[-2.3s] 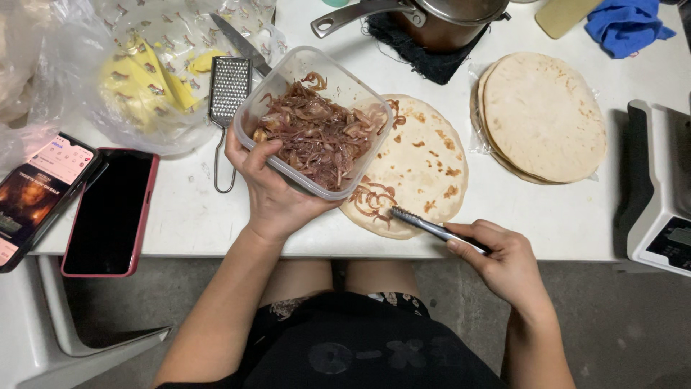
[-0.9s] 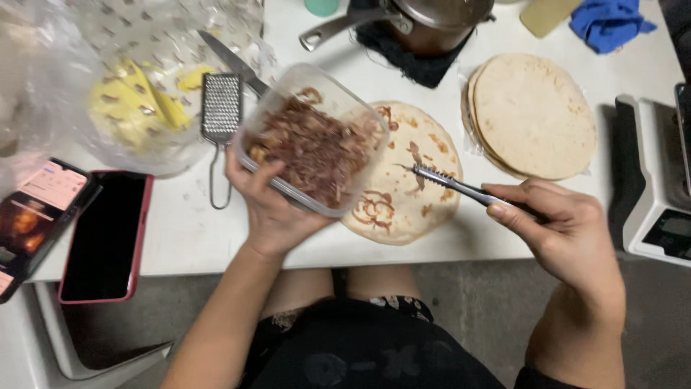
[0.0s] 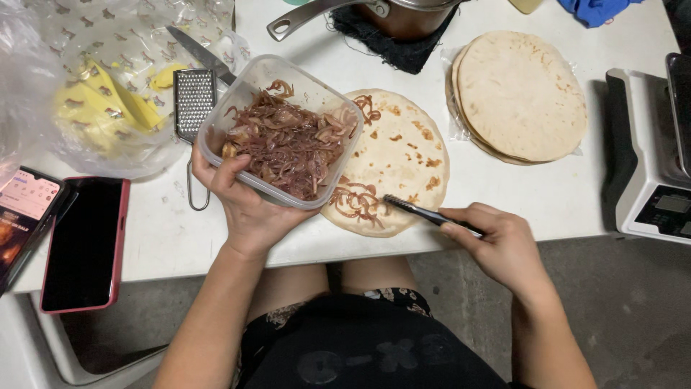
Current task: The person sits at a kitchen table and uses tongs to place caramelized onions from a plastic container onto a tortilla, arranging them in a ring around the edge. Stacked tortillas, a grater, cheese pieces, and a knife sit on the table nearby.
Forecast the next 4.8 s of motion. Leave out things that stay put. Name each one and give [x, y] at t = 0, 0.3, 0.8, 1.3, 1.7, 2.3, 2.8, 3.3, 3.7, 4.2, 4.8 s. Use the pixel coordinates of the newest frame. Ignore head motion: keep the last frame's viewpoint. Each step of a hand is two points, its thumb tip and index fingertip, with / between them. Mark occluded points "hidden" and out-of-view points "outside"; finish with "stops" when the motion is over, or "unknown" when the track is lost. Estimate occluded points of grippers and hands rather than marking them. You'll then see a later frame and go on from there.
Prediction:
clear plastic container of caramelized onions: [281, 132] [280, 132] [280, 132] [281, 133] [279, 133] [282, 133] [314, 147] [308, 143] [262, 130] [266, 133] [268, 132]
metal tongs: [432, 217] [432, 223] [432, 225] [433, 219] [420, 223] [433, 229] [394, 168] [425, 141] [422, 116] [421, 118] [416, 119]
left hand: [330, 191]/[244, 159] [330, 191]/[244, 158] [329, 189]/[243, 159] [328, 188]/[240, 160] [327, 187]/[241, 158] [330, 195]/[243, 159] [341, 209]/[280, 176] [340, 205]/[278, 169] [314, 182]/[219, 158] [315, 188]/[226, 160] [319, 186]/[228, 159]
right hand: [442, 228]/[441, 213] [445, 238]/[442, 221] [443, 238]/[443, 220] [444, 231]/[442, 214] [430, 235]/[428, 216] [444, 243]/[442, 225] [420, 190]/[419, 167] [444, 157]/[443, 136] [434, 127]/[438, 120] [427, 129]/[431, 122] [422, 130]/[427, 121]

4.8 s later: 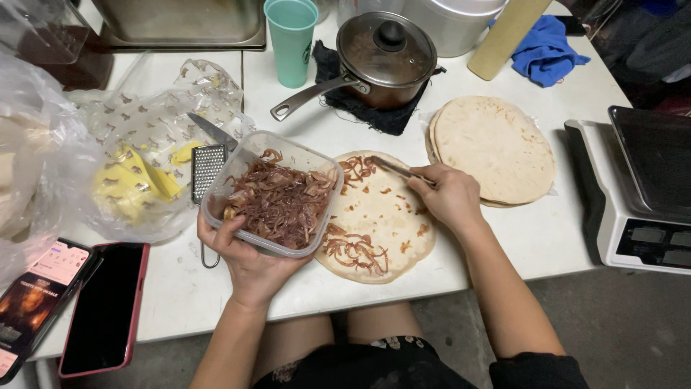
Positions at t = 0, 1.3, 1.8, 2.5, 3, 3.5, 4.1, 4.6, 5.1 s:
clear plastic container of caramelized onions: [272, 194] [273, 195] [263, 199] [316, 211] [325, 210] [295, 199] stops
metal tongs: [404, 172] [411, 178] [412, 204] [391, 205] [374, 216] [436, 173] [417, 171] [407, 171] [410, 173]
left hand: [319, 239]/[237, 220] [313, 245]/[239, 224] [301, 252]/[236, 226] [332, 272]/[288, 237] [350, 262]/[297, 236] [333, 254]/[261, 223] [329, 244]/[258, 222] stops
right hand: [410, 181]/[414, 173] [418, 187]/[425, 178] [416, 217]/[424, 200] [410, 222]/[409, 203] [389, 227]/[389, 212] [447, 186]/[448, 175] [424, 183]/[430, 174] [412, 181]/[418, 173] [415, 183]/[422, 175]

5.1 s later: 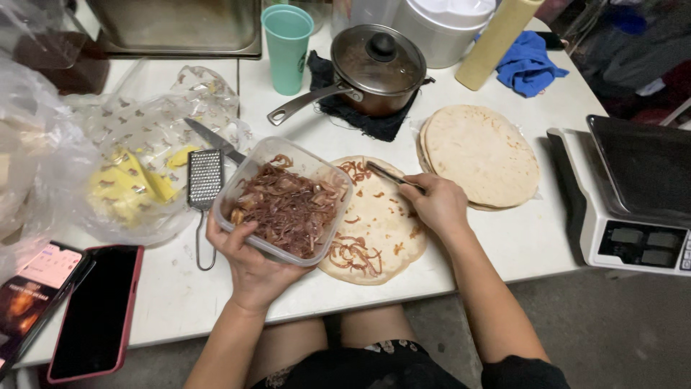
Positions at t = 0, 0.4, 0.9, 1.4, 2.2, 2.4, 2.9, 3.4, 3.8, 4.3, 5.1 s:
clear plastic container of caramelized onions: [283, 201] [288, 201] [308, 207] [292, 202] [286, 205] [285, 204] [288, 204] [292, 202] [294, 202] [311, 207] [289, 203]
metal tongs: [397, 178] [400, 173] [360, 212] [427, 173] [403, 177] [410, 178] [411, 183] [400, 175] [406, 176] [369, 213] [418, 187]
left hand: [321, 248]/[250, 225] [325, 251]/[255, 222] [333, 255]/[280, 230] [325, 253]/[263, 225] [318, 257]/[256, 228] [315, 256]/[254, 226] [322, 255]/[257, 227] [326, 251]/[260, 224] [329, 252]/[264, 225] [335, 254]/[285, 230] [324, 253]/[261, 225]
right hand: [403, 188]/[409, 181] [409, 183]/[414, 173] [366, 222]/[365, 205] [442, 186]/[442, 173] [409, 185]/[414, 178] [414, 189]/[422, 181] [417, 193]/[424, 186] [406, 184]/[412, 177] [412, 186]/[420, 178] [377, 226]/[380, 211] [428, 197]/[433, 189]

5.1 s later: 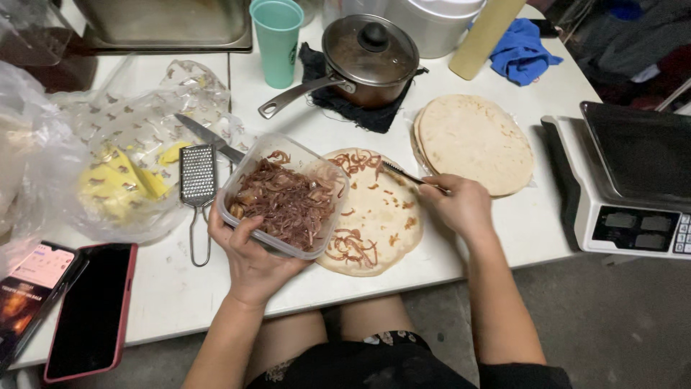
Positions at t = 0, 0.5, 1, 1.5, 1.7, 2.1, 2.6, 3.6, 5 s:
metal tongs: [413, 178] [410, 183] [417, 179] [421, 180] [423, 185] [413, 182] [412, 182] [425, 182] [429, 184]
right hand: [423, 188]/[428, 180] [418, 191]/[425, 184] [424, 190]/[430, 181] [426, 191]/[433, 185] [430, 196]/[437, 187] [420, 194]/[427, 185] [419, 195]/[426, 185] [430, 195]/[436, 186] [442, 197]/[444, 188]

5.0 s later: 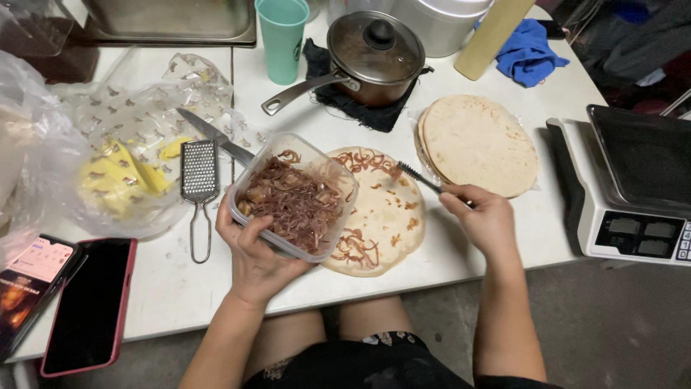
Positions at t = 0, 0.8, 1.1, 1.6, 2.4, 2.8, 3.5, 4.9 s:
clear plastic container of caramelized onions: [294, 198] [291, 198] [292, 198] [294, 197] [310, 201] [304, 200] [290, 197] [290, 197]
metal tongs: [432, 185] [431, 188] [428, 186] [429, 200] [371, 214] [392, 204] [447, 210] [440, 215]
left hand: [326, 251]/[264, 219] [325, 252]/[265, 219] [326, 251]/[264, 219] [326, 254]/[265, 218] [334, 249]/[282, 222] [335, 250]/[280, 219] [323, 250]/[261, 220] [322, 248]/[262, 220]
right hand: [445, 198]/[447, 189] [435, 200]/[442, 192] [435, 197]/[442, 189] [437, 212]/[444, 203] [386, 226]/[386, 208] [409, 216]/[406, 198] [453, 222]/[460, 214] [447, 227]/[453, 218]

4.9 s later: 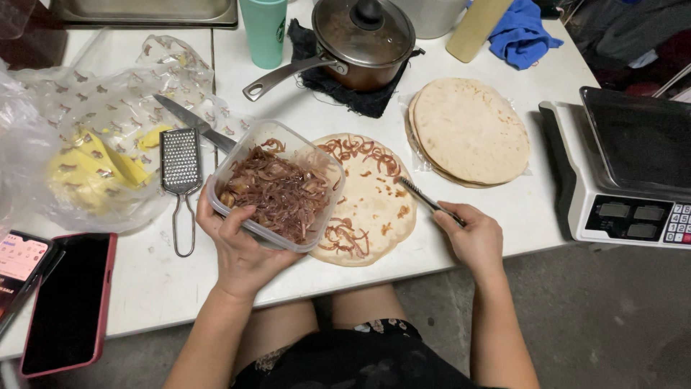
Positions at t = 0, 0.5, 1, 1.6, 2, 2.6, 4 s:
clear plastic container of caramelized onions: [276, 186] [277, 185] [291, 188] [293, 187] [278, 185] stops
metal tongs: [432, 202] [438, 194] [410, 190] [398, 189] [439, 205] [436, 202] [443, 199]
left hand: [312, 237]/[247, 210] [314, 241]/[247, 208] [321, 239]/[261, 209] [325, 238]/[264, 208] [317, 238]/[249, 208] stops
right hand: [438, 214]/[445, 205] [444, 208]/[449, 198] [422, 206]/[421, 187] [416, 203]/[412, 186] [451, 218]/[452, 208] [442, 215]/[449, 206] [447, 213]/[455, 204]

